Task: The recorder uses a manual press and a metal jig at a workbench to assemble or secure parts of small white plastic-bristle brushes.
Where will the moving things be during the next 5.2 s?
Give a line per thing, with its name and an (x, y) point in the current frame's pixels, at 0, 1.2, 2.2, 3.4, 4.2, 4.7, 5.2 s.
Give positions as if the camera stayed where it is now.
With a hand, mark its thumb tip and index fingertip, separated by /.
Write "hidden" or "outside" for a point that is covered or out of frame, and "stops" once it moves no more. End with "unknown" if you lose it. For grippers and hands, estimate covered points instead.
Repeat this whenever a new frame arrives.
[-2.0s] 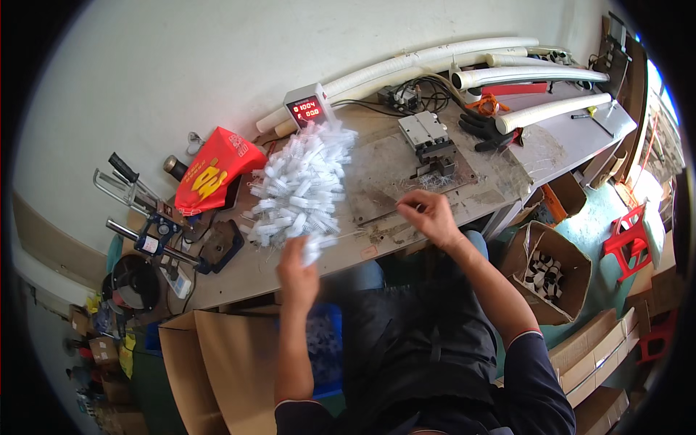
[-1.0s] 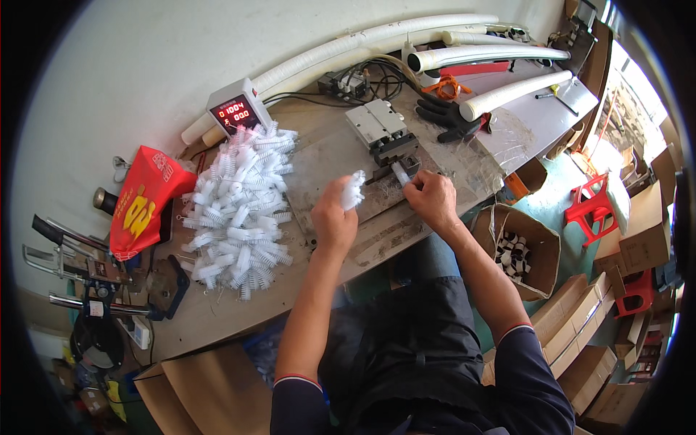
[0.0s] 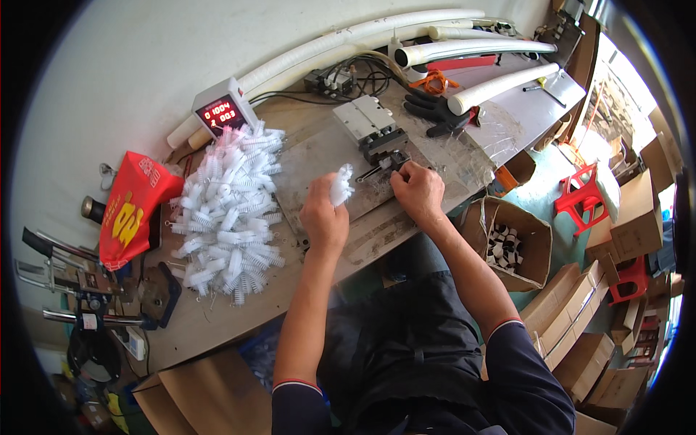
bunch of white brushes: (341, 185) (358, 192) (300, 271) (253, 270) (325, 180) (342, 182) (334, 182)
small white-bristle brush: (396, 165) (386, 182) hidden hidden hidden hidden hidden
small white-bristle brush: hidden hidden hidden (366, 230) (396, 172) (392, 169) (391, 166)
left hand: (334, 190)/(335, 176) (353, 191)/(353, 185) (298, 269)/(291, 264) (260, 272)/(256, 264) (330, 184)/(330, 183) (334, 193)/(334, 185) (331, 193)/(326, 182)
right hand: (395, 175)/(402, 180) (395, 187)/(393, 172) (395, 188)/(389, 179) (349, 226)/(348, 219) (405, 184)/(408, 185) (400, 180)/(405, 182) (399, 178)/(403, 180)

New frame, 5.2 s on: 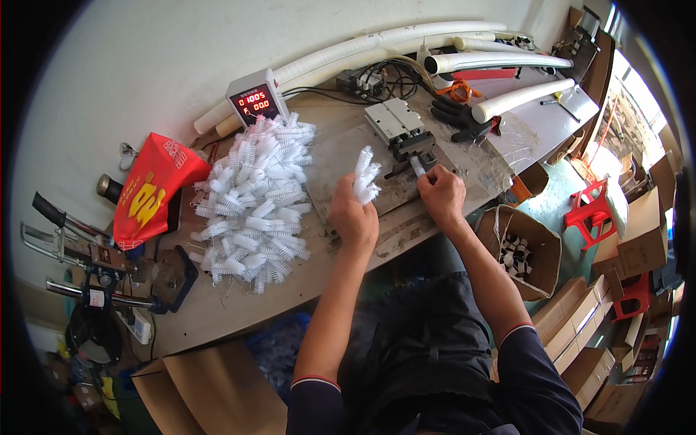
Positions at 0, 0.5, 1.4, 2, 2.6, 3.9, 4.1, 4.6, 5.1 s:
bunch of white brushes: (365, 176) (376, 179) (387, 176) (395, 200) (397, 201) hidden hidden hidden hidden
small white-bristle brush: (418, 166) (420, 166) (417, 167) (412, 173) (417, 178) (322, 281) (287, 308) (201, 316) hidden
left hand: (361, 187)/(357, 176) (369, 189)/(367, 179) (372, 194)/(373, 176) (376, 202)/(383, 192) (383, 205)/(388, 197) (266, 342)/(257, 331) (290, 321)/(292, 306) (207, 324)/(204, 316) (187, 249)/(184, 242)
right hand: (424, 178)/(428, 181) (418, 172)/(424, 180) (417, 172)/(421, 179) (422, 176)/(415, 171) (424, 180)/(419, 177) (323, 289)/(316, 286) (290, 317)/(282, 313) (291, 340)/(274, 322) (320, 348)/(306, 337)

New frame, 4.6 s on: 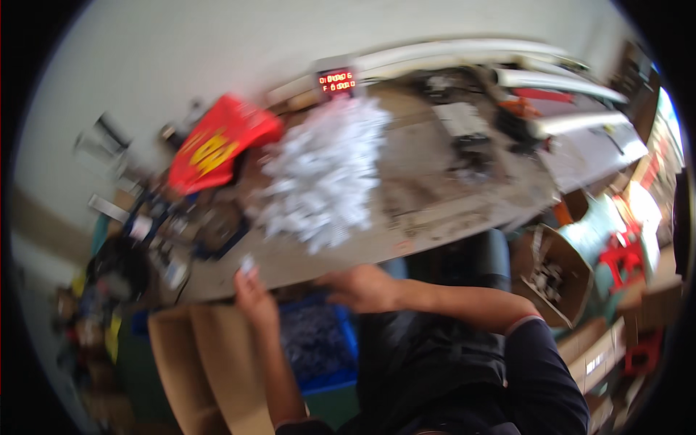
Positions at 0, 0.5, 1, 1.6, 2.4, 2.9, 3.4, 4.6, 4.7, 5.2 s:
small white-bristle brush: (247, 264) hidden hidden hidden (230, 239) stops
left hand: (251, 272)/(249, 265) (248, 200)/(246, 193) (243, 197)/(241, 197) (256, 224)/(256, 223) (232, 249)/(234, 240) (229, 240)/(235, 237) (228, 243)/(232, 239) (229, 243)/(231, 239) stops
right hand: (333, 302)/(322, 281) (357, 316)/(347, 303) (365, 315)/(355, 305) (358, 297)/(350, 286) (193, 139)/(196, 132) (101, 110)/(126, 107) (150, 95)/(160, 99) (243, 182)/(267, 169) (237, 172)/(263, 159) (240, 180)/(263, 166)

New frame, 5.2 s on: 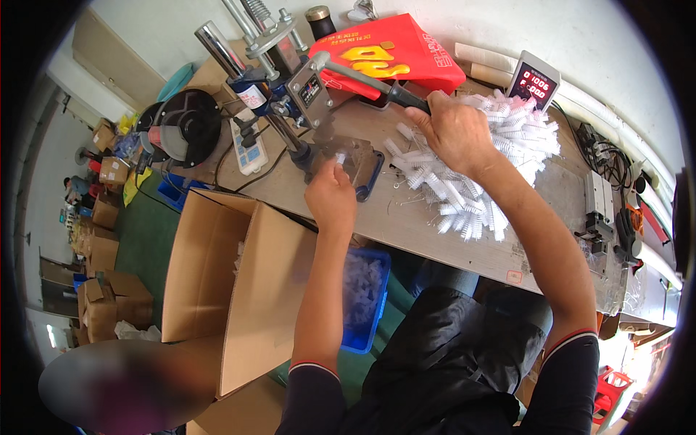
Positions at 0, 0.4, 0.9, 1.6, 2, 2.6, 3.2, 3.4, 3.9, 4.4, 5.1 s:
small white-bristle brush: (339, 159) (338, 160) (334, 162) (332, 159) (323, 168) (324, 170) (333, 152) (334, 144) (315, 162) hidden hidden
blue manual lever press: (281, 94) (278, 95) (274, 95) (275, 90) (279, 75) stops
left hand: (338, 166)/(336, 158) (336, 166)/(335, 159) (334, 165)/(334, 159) (330, 168)/(330, 163) (323, 179)/(320, 173) (325, 179)/(317, 169) (335, 167)/(329, 160) (334, 156)/(328, 151) (320, 170)/(319, 168) (225, 248)/(215, 238) (453, 193)/(460, 164)
right hand: (408, 112)/(435, 113) (398, 120)/(424, 125) (398, 118)/(422, 120) (409, 116)/(430, 111) (511, 102)/(516, 74) (536, 241)/(540, 233) (533, 239)/(537, 233) (533, 239)/(538, 234) (535, 240)/(538, 239) (526, 239)/(530, 238) (489, 238)/(495, 232)

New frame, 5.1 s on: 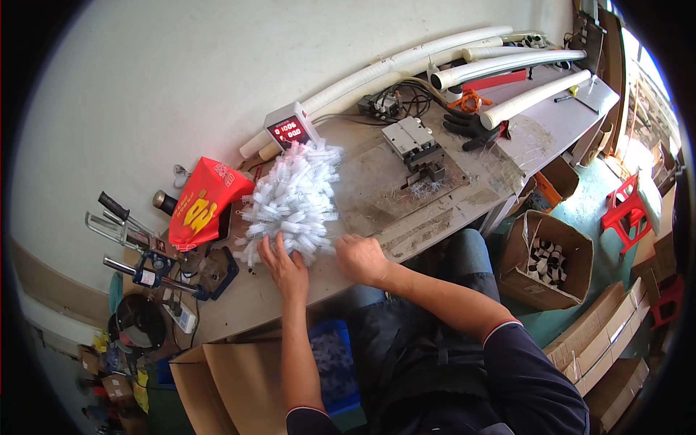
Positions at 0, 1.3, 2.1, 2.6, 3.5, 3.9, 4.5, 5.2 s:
small white-bristle brush: hidden hidden (374, 232) (431, 183) (432, 179) (432, 179) (431, 177) (427, 176)
left hand: (296, 253)/(279, 234) (294, 253)/(278, 244) (279, 258)/(270, 256) (370, 213)/(367, 205) (374, 203)/(372, 198) (372, 202)/(370, 197) (371, 205)/(369, 199) (404, 189)/(401, 185)
right hand: (341, 258)/(342, 251) (344, 262)/(343, 246) (392, 243)/(396, 242) (440, 196)/(443, 198) (441, 191)/(447, 194) (440, 190)/(446, 192) (433, 188)/(439, 193) (430, 188)/(436, 192)

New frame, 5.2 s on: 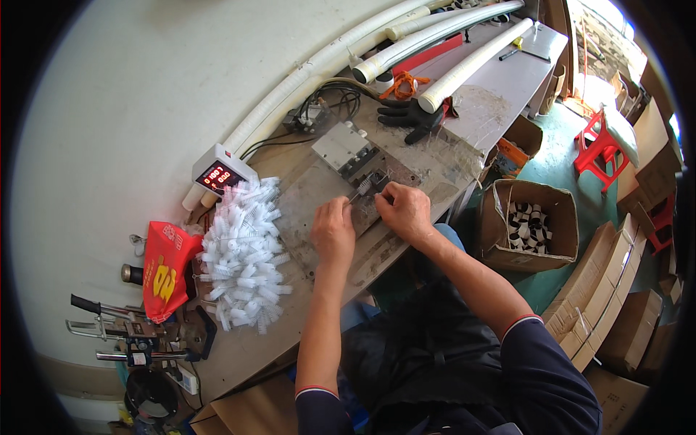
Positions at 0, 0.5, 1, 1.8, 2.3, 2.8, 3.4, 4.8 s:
small white-bristle brush: (372, 185) (359, 201) (368, 208) (248, 303) (255, 291) (260, 293) (261, 293) (306, 212)
small white-bristle brush: hidden hidden hidden (276, 263) (321, 225) (336, 237) (352, 222) (377, 187)
left hand: (350, 207)/(345, 203) (341, 224)/(341, 221) (357, 221)/(355, 218) (256, 310)/(253, 307) (262, 301)/(258, 298) (266, 302)/(263, 299) (264, 301)/(263, 299) (308, 225)/(305, 225)
right hand: (379, 198)/(387, 200) (379, 204)/(375, 192) (381, 199)/(380, 200) (284, 269)/(277, 255) (315, 232)/(318, 223) (344, 236)/(343, 230) (378, 228)/(374, 223) (387, 197)/(393, 197)

